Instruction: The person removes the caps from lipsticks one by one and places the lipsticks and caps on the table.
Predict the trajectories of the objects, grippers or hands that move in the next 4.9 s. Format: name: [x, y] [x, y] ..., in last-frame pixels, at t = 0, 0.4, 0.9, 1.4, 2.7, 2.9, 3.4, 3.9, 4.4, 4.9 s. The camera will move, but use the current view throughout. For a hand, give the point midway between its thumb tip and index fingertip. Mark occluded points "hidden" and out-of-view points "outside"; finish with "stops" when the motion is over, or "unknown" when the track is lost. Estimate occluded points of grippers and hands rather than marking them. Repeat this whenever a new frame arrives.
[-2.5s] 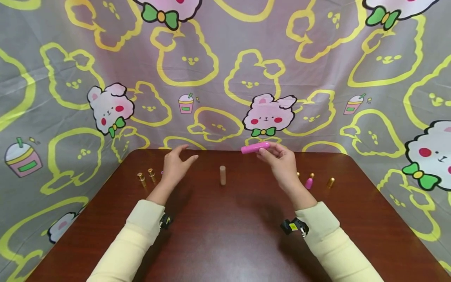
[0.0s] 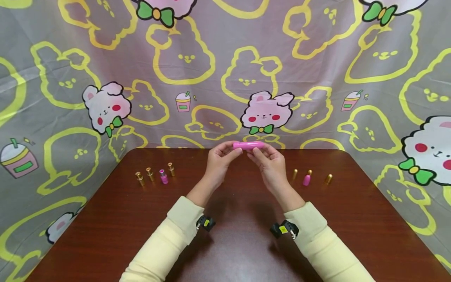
pink lipstick body: [240, 145] [239, 145] [235, 143] [226, 143] [212, 148] [211, 148] [205, 152] [200, 157] [193, 160] [191, 162]
pink lipstick cap: [256, 145] [256, 145] [267, 140] [277, 140] [313, 147] [320, 151] [322, 165] [319, 176] [317, 180] [317, 181]
left hand: [240, 146] [239, 146] [231, 145] [222, 145] [210, 146] [209, 146] [205, 151] [200, 158] [195, 161] [193, 164]
right hand: [254, 146] [254, 146] [264, 141] [275, 140] [311, 148] [319, 153] [322, 168] [320, 182] [320, 186] [322, 186]

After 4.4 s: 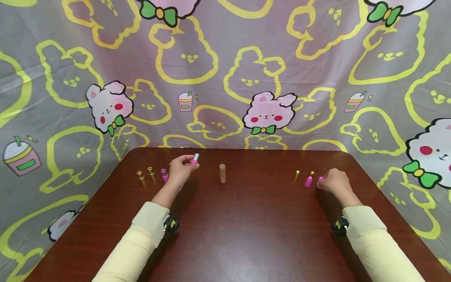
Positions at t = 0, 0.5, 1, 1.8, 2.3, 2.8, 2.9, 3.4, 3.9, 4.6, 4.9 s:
pink lipstick body: [195, 160] [194, 161] [188, 162] [185, 166] stops
left hand: [197, 161] [195, 164] [188, 164] [184, 169] [184, 170] stops
right hand: [322, 187] [324, 188] [322, 190] [322, 188] [321, 189] [324, 182] [318, 177] [264, 166] [233, 171] [223, 170] [221, 171]

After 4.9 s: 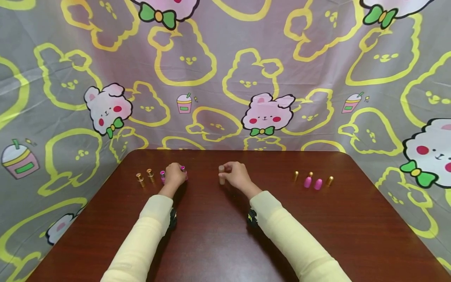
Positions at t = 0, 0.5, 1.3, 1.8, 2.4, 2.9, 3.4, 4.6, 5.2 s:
beige lipstick body: [222, 181] [223, 179] [232, 165] [238, 151] [245, 137] [241, 137] [238, 139] [235, 144] [228, 138]
beige lipstick cap: [221, 171] [224, 169] [237, 155] [248, 144] [258, 136] [255, 137] [252, 139] [249, 144] [272, 136]
left hand: [184, 174] [183, 173] [184, 171] [188, 159] [215, 147] [234, 143] [239, 142] [238, 144] [223, 139]
right hand: [220, 172] [222, 171] [236, 157] [251, 142] [260, 135] [259, 137] [256, 139] [252, 142] [272, 133]

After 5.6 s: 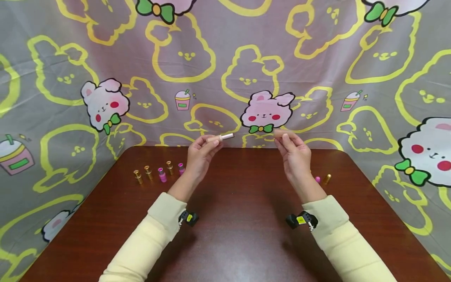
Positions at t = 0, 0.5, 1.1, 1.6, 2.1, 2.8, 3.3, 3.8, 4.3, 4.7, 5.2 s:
beige lipstick body: [220, 138] [214, 141] [205, 143] [196, 147] [187, 152] [175, 155] [169, 161] [171, 165] [172, 169] [174, 174] [173, 176]
beige lipstick cap: [283, 134] [299, 137] [317, 143] [317, 159] [318, 172] [315, 181] [315, 184] stops
left hand: [216, 139] [209, 142] [203, 141] [195, 149] [186, 155] [175, 158] [171, 165] [170, 168] [173, 173] [174, 175] [172, 177]
right hand: [282, 131] [298, 135] [315, 142] [317, 158] [318, 174] [315, 185] [315, 189] stops

